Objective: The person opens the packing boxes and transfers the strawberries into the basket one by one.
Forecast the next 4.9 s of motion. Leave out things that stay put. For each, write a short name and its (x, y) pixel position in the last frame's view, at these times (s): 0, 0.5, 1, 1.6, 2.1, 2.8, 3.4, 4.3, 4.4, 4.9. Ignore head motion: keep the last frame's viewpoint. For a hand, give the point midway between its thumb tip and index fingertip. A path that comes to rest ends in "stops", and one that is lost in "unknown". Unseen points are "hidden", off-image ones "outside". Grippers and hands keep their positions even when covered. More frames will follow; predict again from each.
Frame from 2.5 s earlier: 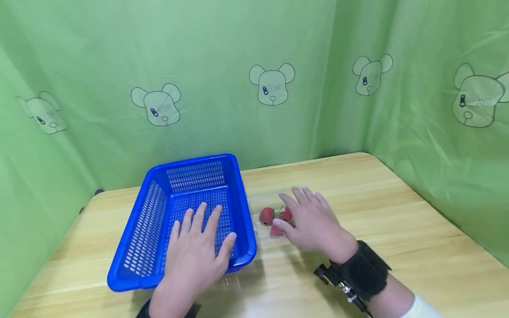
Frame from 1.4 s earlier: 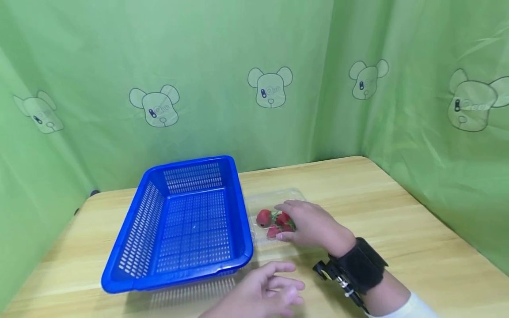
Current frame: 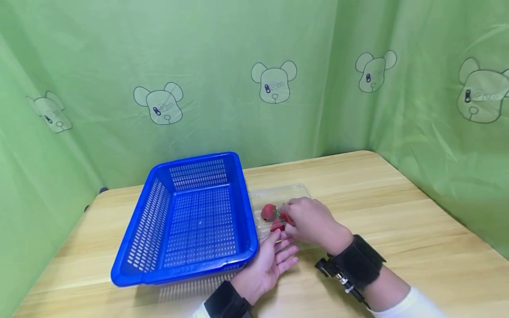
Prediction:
left hand: (296, 231) (299, 231) (299, 235) (301, 235) (303, 234) (304, 234) (314, 246) (294, 248) (275, 234) (142, 201)
right hand: (296, 220) (298, 223) (299, 222) (301, 191) (306, 179) (306, 184) (306, 189) (297, 196) (295, 197) (291, 205)

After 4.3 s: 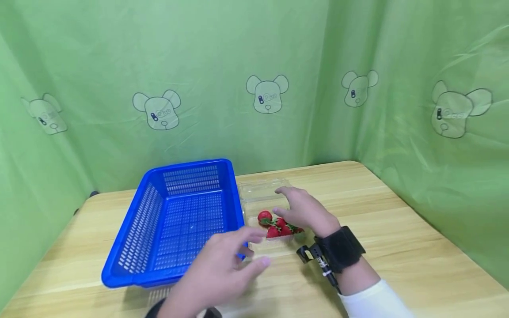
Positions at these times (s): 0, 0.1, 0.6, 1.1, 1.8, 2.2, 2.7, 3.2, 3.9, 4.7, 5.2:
left hand: (282, 245) (265, 232) (137, 199) (118, 219) (137, 222) (148, 222) stops
right hand: (286, 200) (285, 201) (281, 209) (277, 212) (274, 217) (277, 219) (275, 220) (275, 219) (274, 217) (273, 213) (274, 210)

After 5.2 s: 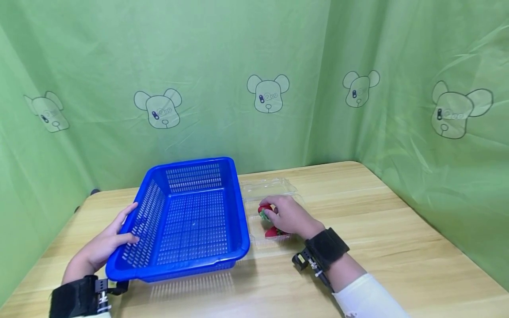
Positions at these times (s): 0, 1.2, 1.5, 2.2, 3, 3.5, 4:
red strawberry: (265, 212) (265, 207) (264, 206) (262, 205) (260, 204) (259, 204) (256, 205)
right hand: (274, 208) (274, 204) (273, 203) (271, 202) (270, 200) (268, 200) (265, 202)

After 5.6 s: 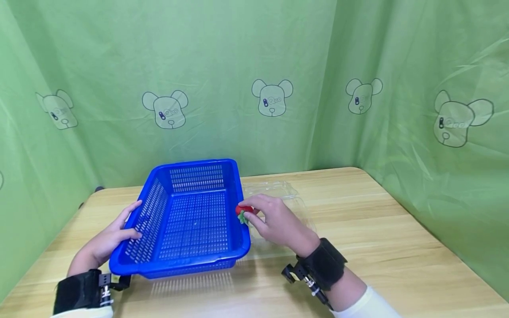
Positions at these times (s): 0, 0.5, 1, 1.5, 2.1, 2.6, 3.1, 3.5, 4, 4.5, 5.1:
red strawberry: (244, 213) (240, 215) (235, 217) (234, 218) (231, 219) (230, 223) (223, 237) stops
right hand: (254, 210) (250, 212) (246, 215) (245, 216) (243, 218) (243, 220) (248, 218) (253, 217) (256, 219) (255, 219) (255, 215)

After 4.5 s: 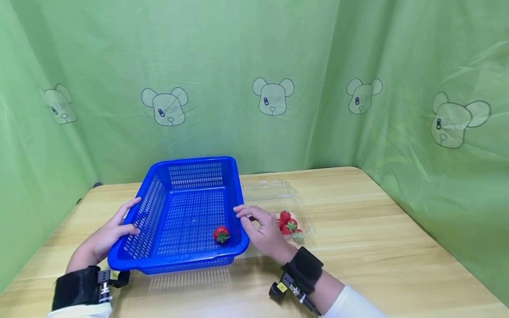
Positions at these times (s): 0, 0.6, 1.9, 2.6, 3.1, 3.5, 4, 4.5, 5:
right hand: (254, 217) (253, 213) (278, 223) (278, 229) (280, 231) (280, 231) (280, 233) (279, 227) (277, 225)

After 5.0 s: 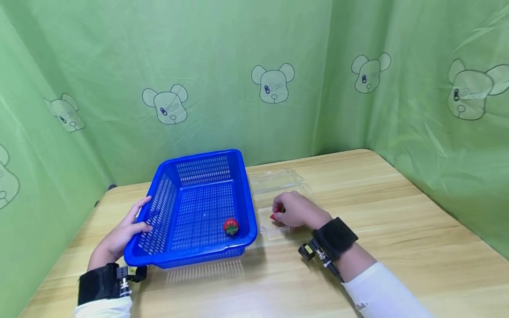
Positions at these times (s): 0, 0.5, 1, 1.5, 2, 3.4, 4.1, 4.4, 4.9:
red strawberry: (277, 215) (274, 206) (271, 201) (269, 194) (268, 193) (262, 194) (261, 196) (260, 197) (257, 199)
right hand: (287, 215) (284, 207) (279, 199) (278, 192) (277, 191) (272, 193) (271, 195) (269, 196) (266, 198)

